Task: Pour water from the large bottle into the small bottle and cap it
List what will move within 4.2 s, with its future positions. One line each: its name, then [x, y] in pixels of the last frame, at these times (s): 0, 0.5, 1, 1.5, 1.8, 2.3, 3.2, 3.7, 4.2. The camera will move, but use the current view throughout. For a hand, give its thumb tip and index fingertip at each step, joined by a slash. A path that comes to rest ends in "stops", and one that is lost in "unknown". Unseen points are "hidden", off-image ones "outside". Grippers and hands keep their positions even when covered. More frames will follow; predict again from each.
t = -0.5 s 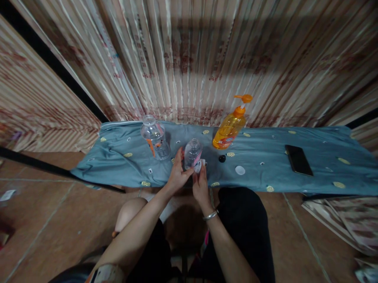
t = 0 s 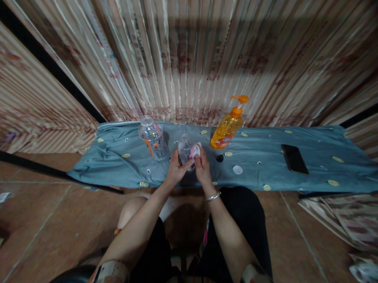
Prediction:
black bottle cap: [220, 158] [220, 158] [218, 159] [198, 140] [189, 144] stops
crumpled white tissue: [196, 151] [202, 166] [201, 170] stops
right hand: [197, 155]/[196, 144] [203, 171]/[201, 158] [218, 162]/[215, 151] [202, 146]/[197, 138] [196, 148]/[188, 146] [188, 149]/[192, 141] [188, 148]/[191, 143] [189, 149]/[188, 142] [193, 149]/[189, 143]

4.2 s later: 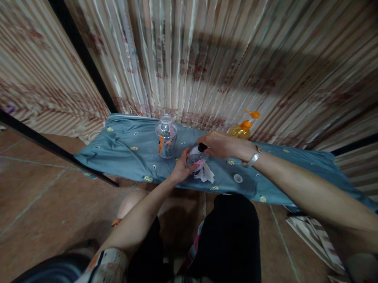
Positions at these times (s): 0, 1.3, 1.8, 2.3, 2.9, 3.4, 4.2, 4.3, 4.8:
small clear bottle with pink label: [196, 159] [195, 159] [196, 158] [197, 160] [194, 161] [195, 161] [184, 155] stops
black bottle cap: [202, 147] [200, 146] [200, 145] [201, 147] [196, 151] [196, 148] [179, 138] [177, 137] [180, 138]
crumpled white tissue: [204, 173] [204, 173] [200, 171] [208, 146] [197, 142] [205, 161] [191, 174] [192, 178] [186, 168]
left hand: [199, 165]/[191, 149] [198, 165]/[191, 147] [199, 166]/[188, 148] [196, 166]/[186, 146] [200, 173]/[184, 148] [201, 170]/[187, 147] [189, 159]/[181, 144] [188, 158]/[180, 143] unknown
right hand: [204, 151]/[200, 145] [198, 150]/[198, 143] [203, 176]/[202, 164] [204, 147]/[199, 150] [201, 142]/[190, 143] [203, 160]/[197, 162] [195, 167]/[189, 169] [196, 169]/[191, 170] [190, 173]/[183, 166]

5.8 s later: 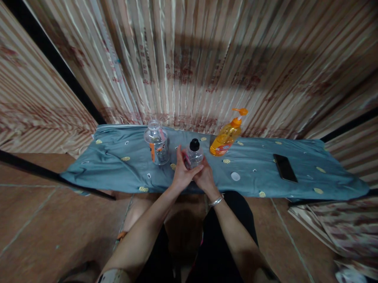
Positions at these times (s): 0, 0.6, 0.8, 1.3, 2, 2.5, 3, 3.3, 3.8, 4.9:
small clear bottle with pink label: [194, 157] [236, 150] [236, 149] [231, 154] [216, 158] stops
large clear bottle with orange label: [157, 144] [157, 144] [157, 144] [157, 144] [157, 144] [157, 144] [159, 142] [158, 152] [161, 160] [161, 159]
black bottle cap: [194, 145] [237, 140] [238, 140] [237, 140] stops
white bottle cap: [235, 177] [235, 177] [235, 177] [235, 177] [234, 177] [212, 177] [167, 130] [165, 142] [166, 155] [173, 151]
left hand: [202, 165]/[180, 144] [228, 170]/[216, 149] [230, 171]/[218, 150] [223, 175]/[213, 154] [180, 175]/[175, 158] [160, 156]/[134, 140] [169, 151]/[151, 133] [169, 161]/[156, 141] [169, 167]/[163, 146] [171, 165]/[164, 145]
right hand: [191, 169]/[193, 153] [225, 166]/[223, 161] [227, 165]/[225, 161] [225, 167]/[227, 158] [230, 177]/[233, 172] [210, 177]/[212, 171] [169, 138]/[166, 122] [175, 149]/[166, 135] [175, 158]/[174, 155] [180, 155]/[178, 147]

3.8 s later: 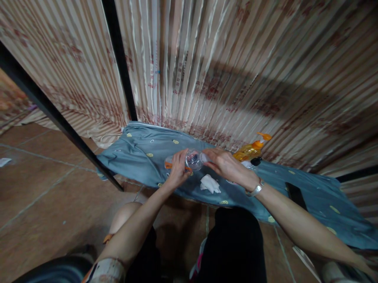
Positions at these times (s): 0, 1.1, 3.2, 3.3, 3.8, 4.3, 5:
large clear bottle with orange label: [186, 162] [185, 161] hidden [194, 158] [198, 162] [200, 162] [191, 160]
white bottle cap: [203, 158] [206, 156] hidden [202, 144] [204, 148] [207, 147] [192, 134]
crumpled white tissue: [210, 184] [210, 184] [206, 152] [207, 156] [214, 154] [213, 158] [203, 171]
right hand: [202, 162]/[200, 160] [205, 161]/[203, 154] [205, 155]/[202, 146] [205, 157]/[205, 146] [210, 158]/[209, 147] [209, 164]/[215, 150] [202, 170]/[196, 164]

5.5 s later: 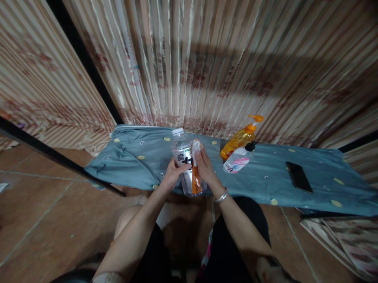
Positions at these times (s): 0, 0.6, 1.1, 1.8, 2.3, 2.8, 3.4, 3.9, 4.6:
large clear bottle with orange label: [187, 164] [188, 163] [191, 165] [193, 160] [178, 153] [174, 150] [177, 146] [176, 150] [173, 152]
white bottle cap: [178, 131] [190, 132] [188, 130] [187, 129] [163, 124] [160, 123] [176, 125] [175, 131] [171, 136]
crumpled white tissue: [196, 147] [196, 162] [203, 146] [202, 146] [198, 167] [184, 184] [193, 167] [212, 177] [214, 175]
left hand: [193, 165]/[185, 155] [188, 161]/[180, 153] [192, 163]/[186, 156] [198, 167]/[189, 153] [180, 153]/[173, 150] [182, 153]/[168, 148] [184, 155]/[169, 141] [185, 159]/[171, 146] [182, 163]/[171, 154]
right hand: [197, 149]/[191, 141] [196, 164]/[197, 152] [205, 142]/[192, 141] [202, 148]/[199, 137] [198, 158]/[190, 161] [188, 173]/[184, 175] [196, 171]/[191, 165] [214, 181]/[209, 174] [215, 180]/[210, 171]

